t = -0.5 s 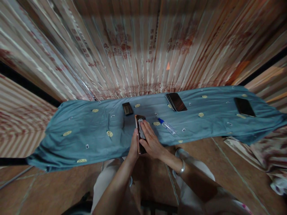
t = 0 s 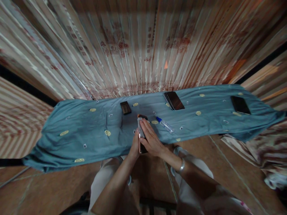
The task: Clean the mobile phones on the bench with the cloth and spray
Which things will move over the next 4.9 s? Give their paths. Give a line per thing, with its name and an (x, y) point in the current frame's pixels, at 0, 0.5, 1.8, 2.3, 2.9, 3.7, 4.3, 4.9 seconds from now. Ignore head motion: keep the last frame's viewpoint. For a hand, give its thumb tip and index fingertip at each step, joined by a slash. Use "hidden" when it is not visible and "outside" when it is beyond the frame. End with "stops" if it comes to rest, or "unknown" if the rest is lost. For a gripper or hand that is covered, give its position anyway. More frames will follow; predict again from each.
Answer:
foldable phone with brown checkered case: hidden hidden (142, 133) (147, 135) (142, 130) (135, 127) (132, 126) (135, 125)
gray cleaning cloth: (141, 126) (132, 144) (138, 127) (148, 118) (143, 123) (138, 135) (137, 136) (140, 133)
right hand: (139, 140)/(140, 122) (131, 169)/(130, 141) (138, 138)/(137, 121) (148, 123)/(147, 111) (144, 128)/(144, 116) (138, 149)/(136, 131) (138, 148)/(135, 133) (143, 140)/(138, 128)

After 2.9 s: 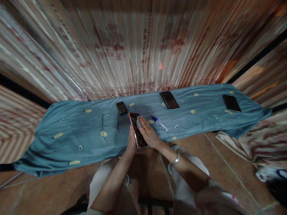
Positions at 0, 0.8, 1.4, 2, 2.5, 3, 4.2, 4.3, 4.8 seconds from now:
foldable phone with brown checkered case: (138, 130) (131, 127) (128, 126) (131, 125) (132, 119) (138, 116) (132, 123) (136, 125) (146, 131)
gray cleaning cloth: (139, 122) (133, 135) (133, 136) (136, 133) (140, 130) (143, 130) (153, 132) (155, 127) (158, 124)
left hand: (132, 125)/(139, 121) (124, 125)/(134, 123) (121, 124)/(132, 120) (124, 122)/(131, 118) (123, 120)/(134, 123) (127, 121)/(132, 118) (124, 122)/(136, 120) (128, 124)/(141, 124) (139, 128)/(151, 131)
right hand: (139, 128)/(139, 116) (134, 148)/(132, 131) (134, 148)/(131, 133) (139, 139)/(134, 128) (142, 133)/(138, 125) (147, 124)/(149, 126) (151, 124)/(147, 128) (153, 121)/(151, 122) (155, 117)/(156, 120)

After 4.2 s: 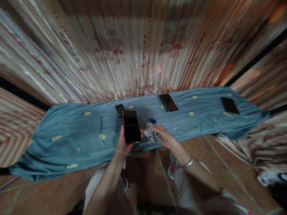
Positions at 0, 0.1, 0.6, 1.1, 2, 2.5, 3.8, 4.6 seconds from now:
foldable phone with brown checkered case: (131, 126) (135, 128) (145, 134) (143, 134) (140, 133) (139, 135) (134, 134) (139, 128)
gray cleaning cloth: (152, 135) (154, 130) (157, 127) (156, 128) (154, 132) (154, 135) (146, 139) (147, 134)
left hand: (123, 125)/(135, 123) (127, 127)/(139, 126) (138, 131)/(149, 134) (135, 132)/(147, 133) (131, 131)/(142, 130) (130, 129)/(135, 126) (124, 128)/(131, 123) (129, 124)/(133, 118)
right hand: (149, 127)/(146, 131) (152, 124)/(150, 125) (154, 120)/(155, 122) (154, 121)/(153, 124) (151, 127)/(147, 126) (150, 131)/(145, 128) (143, 141)/(140, 130) (138, 137)/(140, 125)

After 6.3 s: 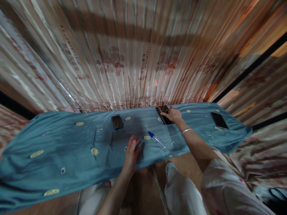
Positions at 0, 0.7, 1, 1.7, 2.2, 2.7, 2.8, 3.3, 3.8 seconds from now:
clear spray bottle with blue cap: (157, 140) (157, 140) (157, 140) (156, 139) (158, 149) (148, 149) (145, 150) (145, 148) (146, 146)
left hand: (134, 138)/(134, 136) (142, 143)/(141, 142) (140, 146)/(140, 145) (137, 148)/(134, 144) (133, 144)/(133, 143) (139, 150)/(138, 142) (139, 151)/(138, 141) stops
right hand: (161, 113)/(171, 109) (142, 136)/(137, 133) (143, 140)/(138, 136) (152, 138)/(151, 135) (152, 136)/(146, 136) (144, 149)/(138, 138) (143, 150)/(136, 141) (142, 150)/(136, 142) (144, 146)/(140, 135)

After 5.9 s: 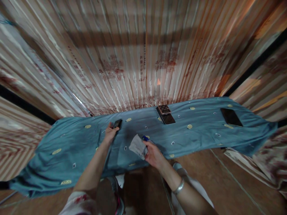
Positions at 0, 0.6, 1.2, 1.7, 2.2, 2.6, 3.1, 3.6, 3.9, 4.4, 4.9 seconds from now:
gray cleaning cloth: (139, 146) (147, 127) (125, 139) (131, 135) (125, 145) (131, 137) (131, 137) (139, 134) (137, 134) (127, 141) (131, 138)
small black phone: (117, 125) (132, 142) (126, 146) (130, 145) (129, 142) (130, 145) (131, 146) (132, 144) (129, 143) (130, 142) (131, 146)
left hand: (119, 127)/(112, 122) (135, 149)/(122, 132) (132, 151)/(112, 135) (136, 150)/(117, 133) (131, 149)/(113, 134) (135, 151)/(119, 133) (137, 154)/(123, 135) (135, 153)/(120, 133) (133, 150)/(117, 132) (134, 150)/(117, 133) (138, 152)/(122, 134)
right hand: (142, 142)/(140, 143) (150, 129)/(149, 127) (125, 155)/(123, 142) (131, 148)/(130, 135) (126, 159)/(119, 152) (131, 150)/(130, 138) (125, 154)/(125, 145) (141, 134)/(136, 135) (139, 138)/(137, 131) (126, 158)/(123, 144) (131, 149)/(130, 138)

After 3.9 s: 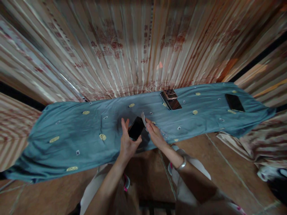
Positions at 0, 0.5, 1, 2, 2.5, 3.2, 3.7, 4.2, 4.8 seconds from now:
gray cleaning cloth: (144, 119) (134, 127) (138, 123) (140, 123) (141, 124) (142, 127) (145, 126) (143, 133) (140, 142)
small black phone: (136, 128) (137, 128) (139, 132) (141, 135) (141, 134) (136, 127) (141, 127) (138, 130) (133, 131)
left hand: (141, 136)/(122, 118) (141, 136)/(121, 118) (145, 138)/(128, 119) (146, 141)/(134, 122) (144, 140)/(131, 121) (140, 134)/(126, 118) (148, 139)/(135, 122) (136, 127)/(135, 123) (130, 124)/(131, 124)
right hand: (147, 124)/(143, 116) (134, 143)/(130, 130) (138, 135)/(136, 124) (138, 135)/(134, 131) (148, 121)/(139, 122) (144, 125)/(138, 117) (143, 128)/(140, 122) (137, 137)/(134, 128) (142, 133)/(139, 134)

